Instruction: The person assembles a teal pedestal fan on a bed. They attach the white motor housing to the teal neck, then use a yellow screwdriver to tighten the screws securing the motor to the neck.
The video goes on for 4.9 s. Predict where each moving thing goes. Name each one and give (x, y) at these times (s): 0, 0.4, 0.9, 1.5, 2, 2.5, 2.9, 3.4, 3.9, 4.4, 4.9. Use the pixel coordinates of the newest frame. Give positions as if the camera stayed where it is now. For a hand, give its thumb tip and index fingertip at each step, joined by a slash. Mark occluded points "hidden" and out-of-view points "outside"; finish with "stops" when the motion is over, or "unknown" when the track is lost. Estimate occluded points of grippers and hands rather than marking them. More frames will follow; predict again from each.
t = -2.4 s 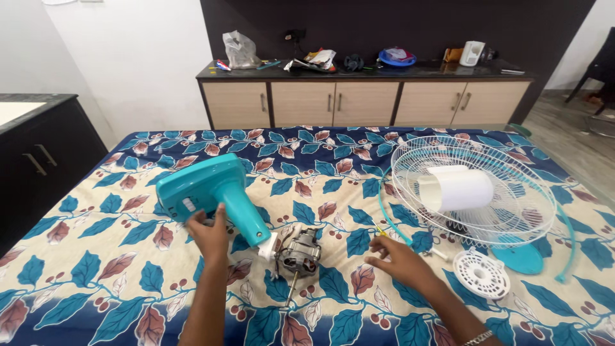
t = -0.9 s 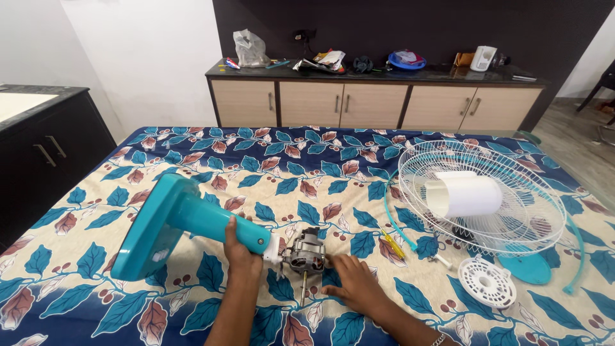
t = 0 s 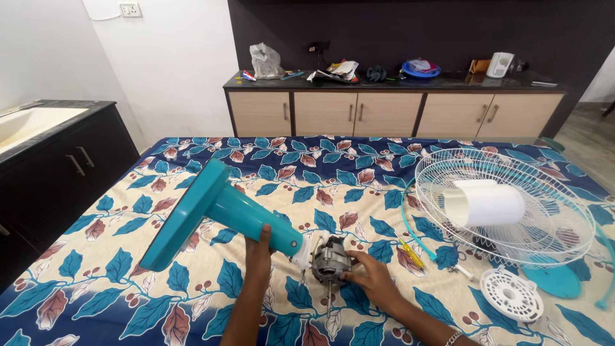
teal fan base with neck: (219, 209) (229, 186) (246, 163) (246, 188) (236, 225) (265, 233) (272, 225) (269, 228) (264, 226) stops
metal fan motor with white mount: (330, 261) (341, 260) (358, 257) (357, 251) (358, 247) (375, 256) (376, 259) (379, 264) stops
yellow screwdriver: (410, 253) (410, 253) (410, 253) (410, 253) (410, 253) (410, 253) (410, 253) (410, 253) (415, 247) (419, 225) (365, 229)
left hand: (264, 227)/(258, 217) (276, 221)/(269, 205) (277, 193)/(296, 187) (274, 192)/(289, 197) (277, 210)/(281, 214) (307, 225)/(303, 227) (306, 233)/(308, 232) (323, 255)/(315, 257) (328, 227)/(340, 217) (330, 234)/(340, 228) (345, 240)/(329, 220)
right hand: (344, 275)/(347, 255) (356, 260)/(351, 248) (376, 251)/(364, 246) (351, 264)/(361, 247) (363, 235)/(361, 233) (380, 234)/(380, 261) (377, 240)/(378, 266) (415, 241)/(423, 239) (418, 258)/(425, 251) (422, 234)/(422, 231) (369, 238)/(369, 235)

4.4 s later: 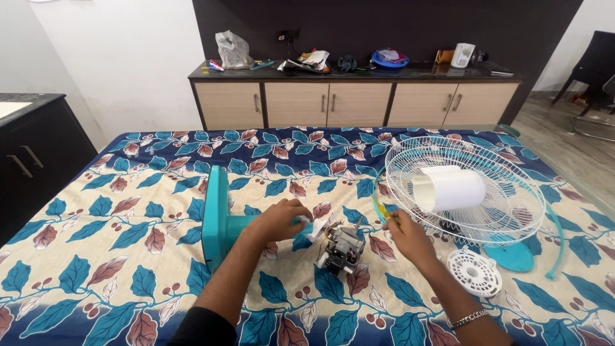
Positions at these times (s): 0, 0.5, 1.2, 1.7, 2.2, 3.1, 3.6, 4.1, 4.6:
teal fan base with neck: (229, 223) (231, 225) (231, 205) (227, 211) (224, 219) stops
yellow screwdriver: (384, 212) (332, 219) (330, 228) (334, 234) (332, 235) (302, 237) (299, 239) hidden hidden
left hand: (301, 226)/(311, 219) (316, 231)/(299, 211) (291, 242)/(308, 205) (304, 235)/(308, 210) (301, 237)/(305, 211) stops
right hand: (390, 220)/(390, 217) (339, 228)/(339, 224) (335, 236)/(334, 224) (335, 238)/(337, 230) (328, 236)/(331, 225) (305, 249)/(313, 242) (302, 254)/(301, 239) (313, 240)/(311, 243) (300, 257)/(315, 257)

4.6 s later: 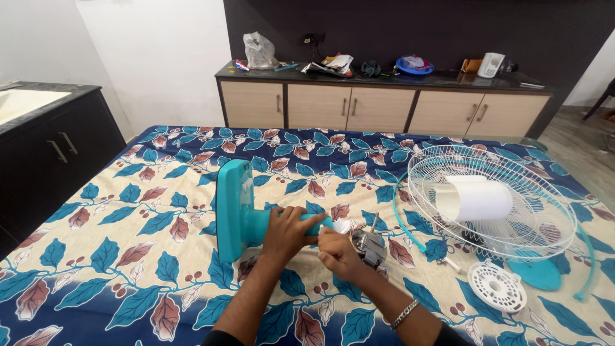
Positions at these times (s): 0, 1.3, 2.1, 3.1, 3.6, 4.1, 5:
right hand: (321, 256)/(335, 258) (319, 248)/(326, 249) (320, 252)/(317, 235) (337, 250)/(329, 238) (335, 249)/(328, 237) (329, 254)/(324, 241) (334, 252)/(331, 238)

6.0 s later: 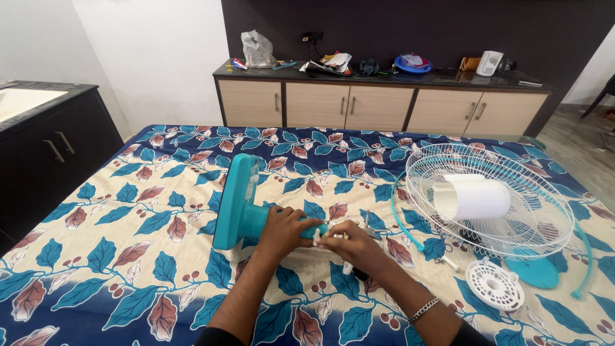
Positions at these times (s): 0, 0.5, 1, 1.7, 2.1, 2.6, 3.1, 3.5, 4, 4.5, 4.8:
teal fan base with neck: (244, 210) (244, 210) (244, 208) (253, 214) (255, 211) (266, 204) (257, 209) stops
left hand: (312, 244)/(320, 222) (312, 245)/(320, 223) (311, 246)/(316, 221) (295, 256)/(275, 235) (295, 238)/(298, 238) (304, 219)/(311, 224) (301, 225)/(308, 226) stops
right hand: (322, 250)/(317, 240) (327, 249)/(319, 237) (328, 253)/(320, 236) (324, 256)/(314, 247) (320, 260)/(317, 247) (328, 246)/(324, 236) (330, 240)/(327, 225) (326, 239)/(321, 228) (329, 242)/(322, 232) (331, 240)/(325, 228) (324, 245)/(324, 224)

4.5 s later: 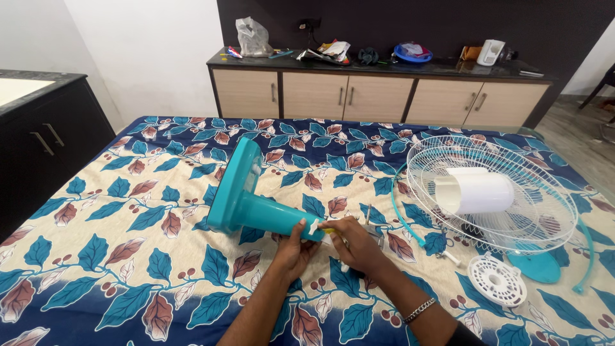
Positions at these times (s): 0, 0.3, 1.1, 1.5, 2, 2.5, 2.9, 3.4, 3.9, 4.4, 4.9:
yellow screwdriver: (328, 231) (331, 230) (328, 230) (327, 232) (369, 227) (406, 223) (431, 220) (444, 240) stops
right hand: (331, 236)/(325, 224) (324, 241)/(324, 220) (328, 241)/(327, 230) (331, 240)/(325, 225) (329, 238)/(321, 225) (380, 211)/(370, 209) (421, 221)/(425, 219) (438, 241)/(443, 237) (435, 245)/(440, 233) (436, 248)/(441, 236) (433, 250)/(442, 239)

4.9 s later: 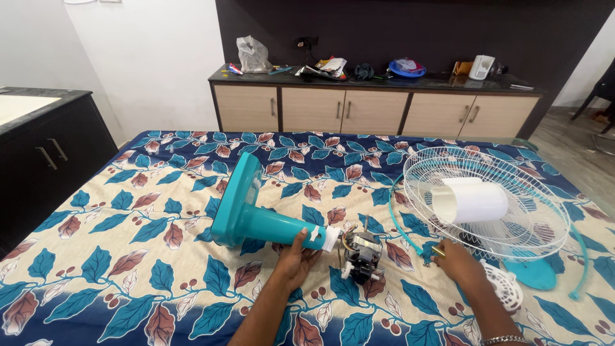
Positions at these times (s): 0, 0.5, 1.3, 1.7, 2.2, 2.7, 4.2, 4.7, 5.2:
teal fan base with neck: (256, 216) (257, 216) (256, 215) (254, 213) (256, 215) (253, 218) (248, 222) (249, 213) (241, 210)
yellow screwdriver: (438, 251) (436, 249) (338, 245) (337, 239) (332, 235) (327, 232) (449, 271) (372, 247) (332, 242)
left hand: (305, 232)/(307, 232) (304, 232)/(306, 232) (303, 231)/(307, 230) (305, 232)/(304, 227) (308, 235)/(306, 229) (308, 236)/(304, 229) (302, 235)/(298, 228) (302, 236)/(297, 224) (292, 233)/(290, 223)
right hand: (432, 260)/(440, 248) (427, 260)/(433, 244) (331, 249)/(331, 242) (329, 244)/(327, 234) (321, 247)/(326, 233) (321, 240)/(330, 233) (445, 285)/(448, 277) (371, 249)/(384, 250) (337, 267)/(331, 238)

